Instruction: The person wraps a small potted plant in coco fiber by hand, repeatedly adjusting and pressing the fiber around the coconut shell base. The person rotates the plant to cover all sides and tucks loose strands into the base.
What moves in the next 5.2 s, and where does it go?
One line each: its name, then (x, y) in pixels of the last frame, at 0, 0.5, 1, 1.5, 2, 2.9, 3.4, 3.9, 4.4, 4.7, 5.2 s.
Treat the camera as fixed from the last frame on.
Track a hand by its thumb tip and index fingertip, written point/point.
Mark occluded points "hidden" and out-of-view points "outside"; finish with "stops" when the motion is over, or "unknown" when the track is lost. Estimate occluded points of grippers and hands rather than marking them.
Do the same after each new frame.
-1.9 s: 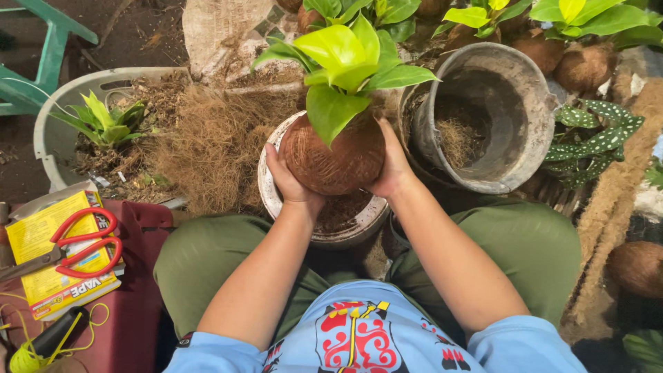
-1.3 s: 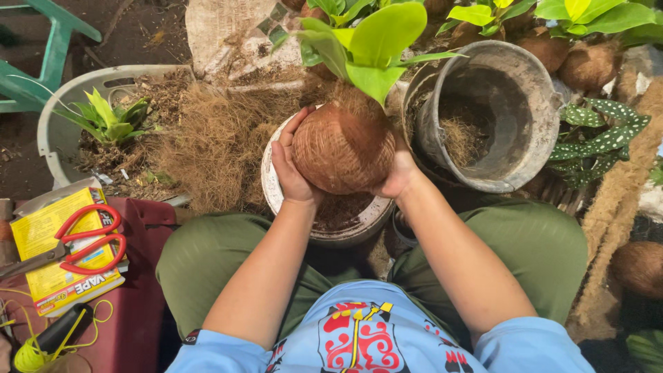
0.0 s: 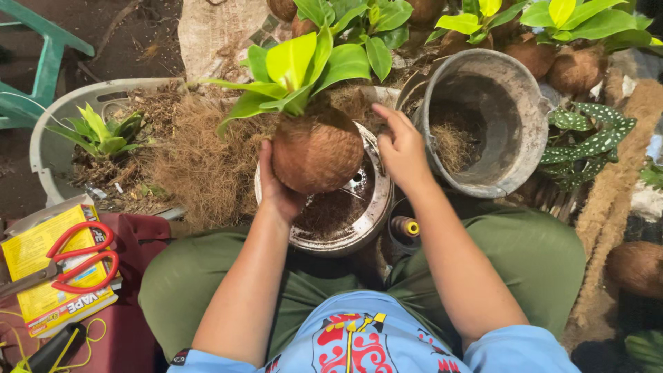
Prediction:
green plant in a coco fiber ball: (317, 148) (306, 158) (308, 168) (299, 164) (309, 164) (326, 162) (330, 165) (322, 162) (317, 160) (322, 160) (318, 156)
left hand: (263, 142)/(295, 137) (251, 149)/(288, 140) (252, 154)/(292, 149) (238, 155)/(282, 142) (257, 152)/(288, 147) (280, 147)/(311, 144) (287, 144)/(300, 141) (320, 171)/(301, 163) (329, 174)/(317, 160) (324, 173)/(317, 165) (300, 159)/(296, 155)
right hand: (384, 138)/(376, 108) (410, 121)/(417, 121) (414, 122)/(421, 123) (353, 161)/(342, 177) (376, 170)/(371, 181) (370, 132)/(363, 133) (369, 140)/(366, 140) (347, 133)/(345, 130) (348, 148)/(347, 149) (353, 130)/(353, 128) (351, 134)/(351, 134)

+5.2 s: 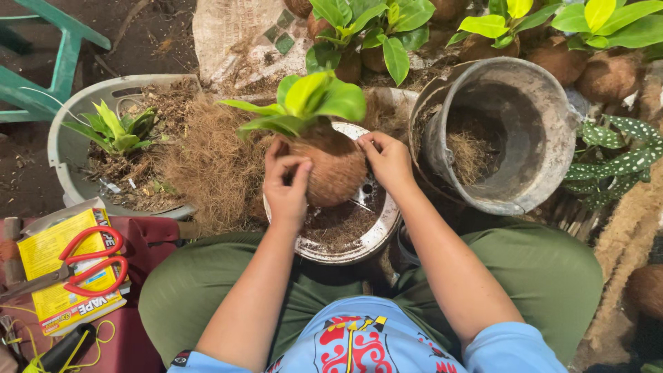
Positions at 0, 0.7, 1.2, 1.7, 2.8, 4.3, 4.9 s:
green plant in a coco fiber ball: (327, 163) (315, 165) (299, 155) stops
left hand: (310, 165)/(306, 162) (288, 167)/(284, 165) (261, 146)/(260, 146) (265, 140)/(266, 142) (259, 132)/(263, 138) (258, 141)/(261, 145) (256, 141)/(262, 145)
right hand: (361, 142)/(361, 142) (339, 133)/(344, 130) (345, 159)/(338, 144) (337, 191)/(341, 192) (353, 214)/(353, 213) (382, 124)/(383, 125) (330, 188)/(337, 186)

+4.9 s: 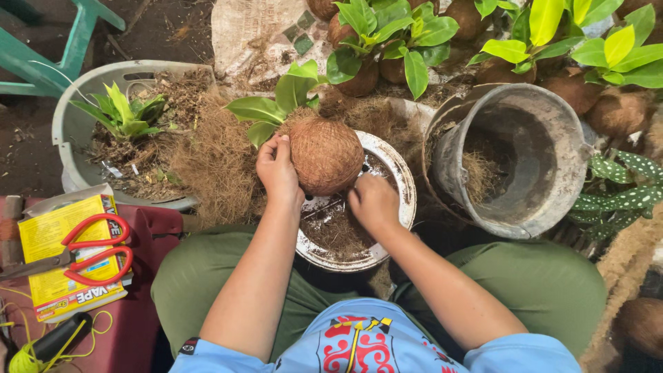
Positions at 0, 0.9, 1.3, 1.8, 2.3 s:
green plant in a coco fiber ball: (323, 153) (329, 157) (329, 156) (329, 155) (338, 154)
left hand: (283, 137)/(287, 142) (300, 139)/(299, 143) (300, 138)/(299, 142) (299, 137)/(299, 142) (317, 143)/(312, 143)
right hand: (351, 191)/(359, 190) (315, 231)/(318, 224) (303, 284)/(301, 233) (312, 293)/(302, 271) (299, 232)/(292, 226)

